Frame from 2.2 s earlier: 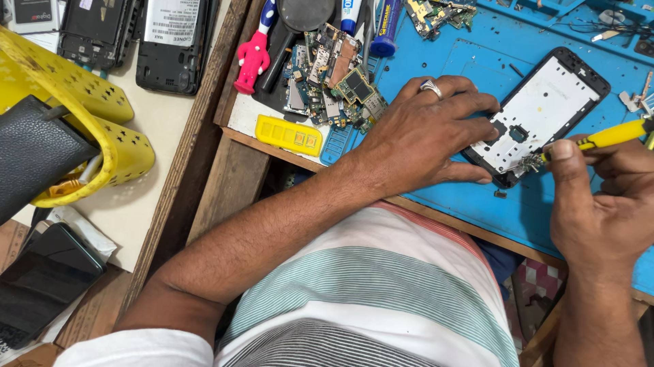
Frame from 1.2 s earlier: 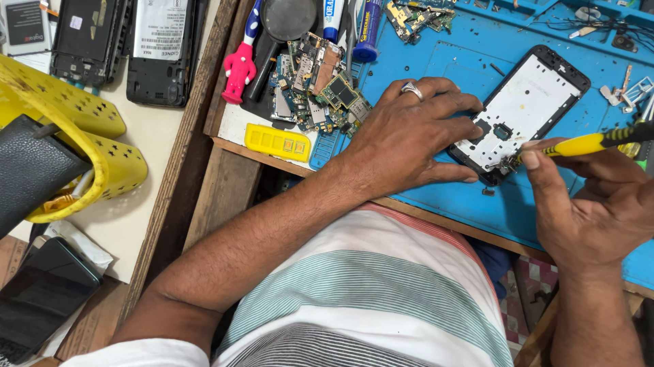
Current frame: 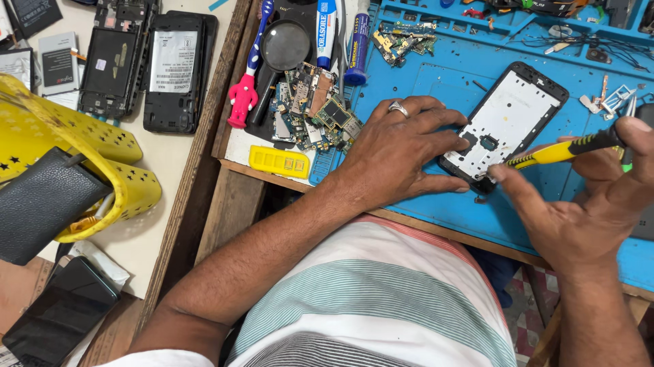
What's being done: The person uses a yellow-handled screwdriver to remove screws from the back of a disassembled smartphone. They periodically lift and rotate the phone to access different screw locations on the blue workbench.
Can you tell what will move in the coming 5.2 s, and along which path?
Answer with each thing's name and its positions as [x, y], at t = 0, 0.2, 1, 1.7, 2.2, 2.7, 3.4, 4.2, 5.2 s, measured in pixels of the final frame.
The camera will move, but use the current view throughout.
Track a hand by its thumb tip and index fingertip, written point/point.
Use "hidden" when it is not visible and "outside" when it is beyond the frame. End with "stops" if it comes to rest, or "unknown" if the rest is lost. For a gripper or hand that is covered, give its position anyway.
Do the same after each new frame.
disassembled smartphone with silver plate: [504, 125] [505, 126] [503, 127] [504, 126] [507, 127] [508, 114] [508, 149] stops
yellow and black screwdriver: [557, 152] [556, 152] [551, 154] [558, 146] [596, 130] [592, 138] [547, 146] [536, 148] [528, 148]
left hand: [463, 194]/[458, 148] [464, 194]/[459, 147] [462, 194]/[458, 147] [463, 194]/[456, 147] [456, 191]/[451, 165] [490, 198]/[483, 88] [463, 202]/[487, 100] [463, 202]/[483, 102] [460, 200]/[481, 101]
right hand: [506, 169]/[616, 130] [512, 172]/[613, 125] [509, 170]/[603, 129] [512, 168]/[616, 118] [547, 155]/[559, 151] [549, 158]/[554, 150] [514, 162]/[603, 141] [505, 164]/[592, 133] [489, 164]/[579, 127]

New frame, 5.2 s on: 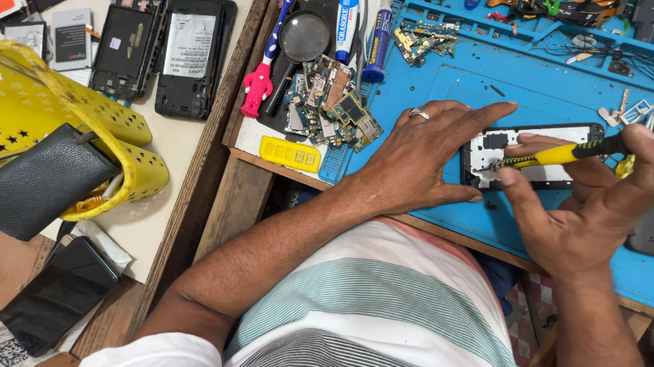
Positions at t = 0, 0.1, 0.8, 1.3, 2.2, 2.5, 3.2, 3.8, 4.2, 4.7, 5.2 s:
yellow and black screwdriver: [557, 155] [556, 155] [560, 154] [564, 153] [553, 155] [553, 154] [567, 152] [576, 136] [581, 146] [574, 147] [558, 154]
right hand: [511, 169]/[617, 135] [510, 169]/[617, 141] [517, 174]/[619, 146] [518, 169]/[627, 141] [509, 173]/[615, 141] [511, 170]/[620, 137] [527, 168]/[632, 143] [529, 162]/[647, 119] [530, 168]/[609, 148] [529, 170]/[613, 146] [518, 166]/[624, 134]

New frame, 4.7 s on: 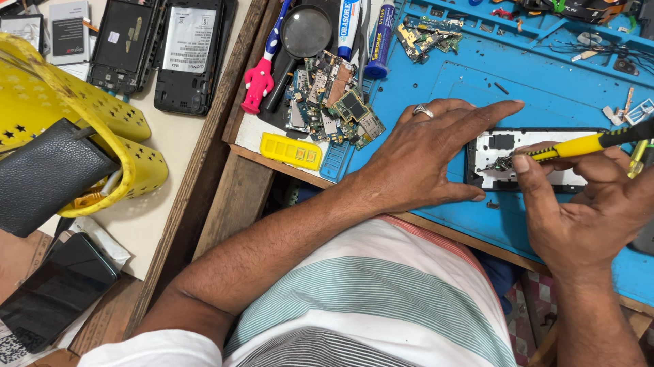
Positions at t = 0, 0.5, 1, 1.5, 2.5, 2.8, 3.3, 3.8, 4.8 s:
yellow and black screwdriver: [576, 147] [561, 153] [559, 154] [557, 156] [556, 158] [561, 156] [564, 154] [549, 161] [551, 156]
right hand: [531, 170]/[616, 146] [520, 165]/[628, 133] [513, 170]/[620, 132] [512, 174]/[619, 139] [515, 170]/[621, 136] [515, 167]/[626, 137] [518, 168]/[629, 138] [511, 173]/[619, 140] [513, 170]/[613, 133]

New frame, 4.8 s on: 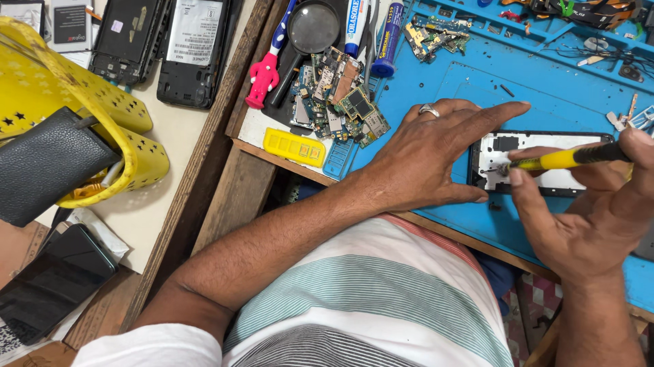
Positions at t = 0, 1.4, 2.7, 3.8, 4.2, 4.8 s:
yellow and black screwdriver: [559, 160] [593, 136] [575, 157] stops
right hand: [519, 173]/[624, 138] [537, 161]/[631, 126] [526, 168]/[635, 149] [529, 170]/[639, 152] [528, 170]/[632, 144] [529, 168]/[629, 142]

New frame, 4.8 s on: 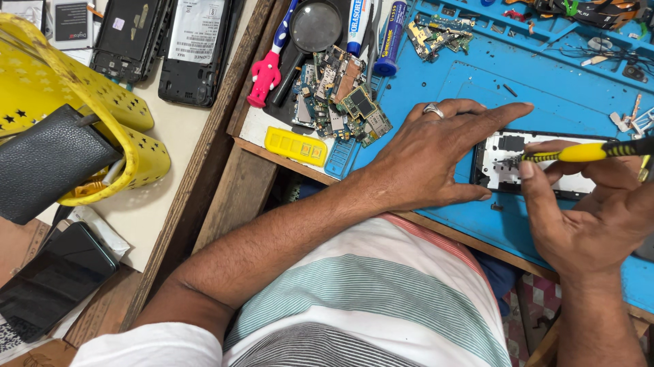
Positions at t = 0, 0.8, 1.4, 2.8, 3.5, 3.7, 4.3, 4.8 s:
disassembled smartphone with silver plate: [546, 165] [554, 166] [558, 166] [530, 133] [503, 119] [522, 145] [499, 132] [473, 142]
yellow and black screwdriver: [581, 153] [651, 153] outside outside [603, 143] stops
left hand: [486, 203]/[526, 108] [488, 177]/[492, 160] [503, 164]/[507, 150] [470, 176]/[507, 82] [444, 161]/[474, 68] [443, 173]/[481, 78] [469, 128]/[457, 26] [513, 128]/[466, 48]
right hand: [531, 168]/[632, 141] [601, 167]/[609, 157] [598, 160]/[610, 152] [651, 179]/outside [564, 163]/[643, 107] [525, 199]/[637, 125] [490, 199]/[576, 161] [461, 229]/[522, 170]

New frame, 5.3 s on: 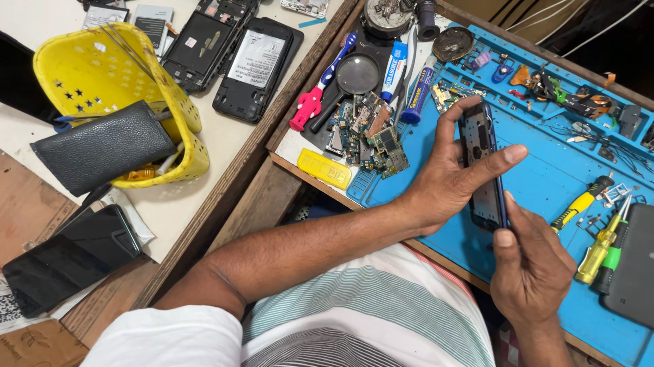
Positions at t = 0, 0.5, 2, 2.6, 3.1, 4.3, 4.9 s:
disassembled smartphone with silver plate: [484, 166] [494, 165] [520, 202] [540, 199] [527, 203] [491, 218] [503, 210]
left hand: [520, 157]/[478, 102] [532, 154]/[489, 101] [534, 244]/[556, 110] [526, 239]/[579, 117] [528, 251]/[579, 105] [499, 159]/[515, 144] [517, 166]/[526, 135]
right hand: [499, 231]/[509, 201] [525, 223]/[527, 204] [573, 242]/[577, 215] [562, 218]/[545, 212] [571, 212]/[545, 198] [552, 216]/[514, 199] [542, 224]/[522, 207]

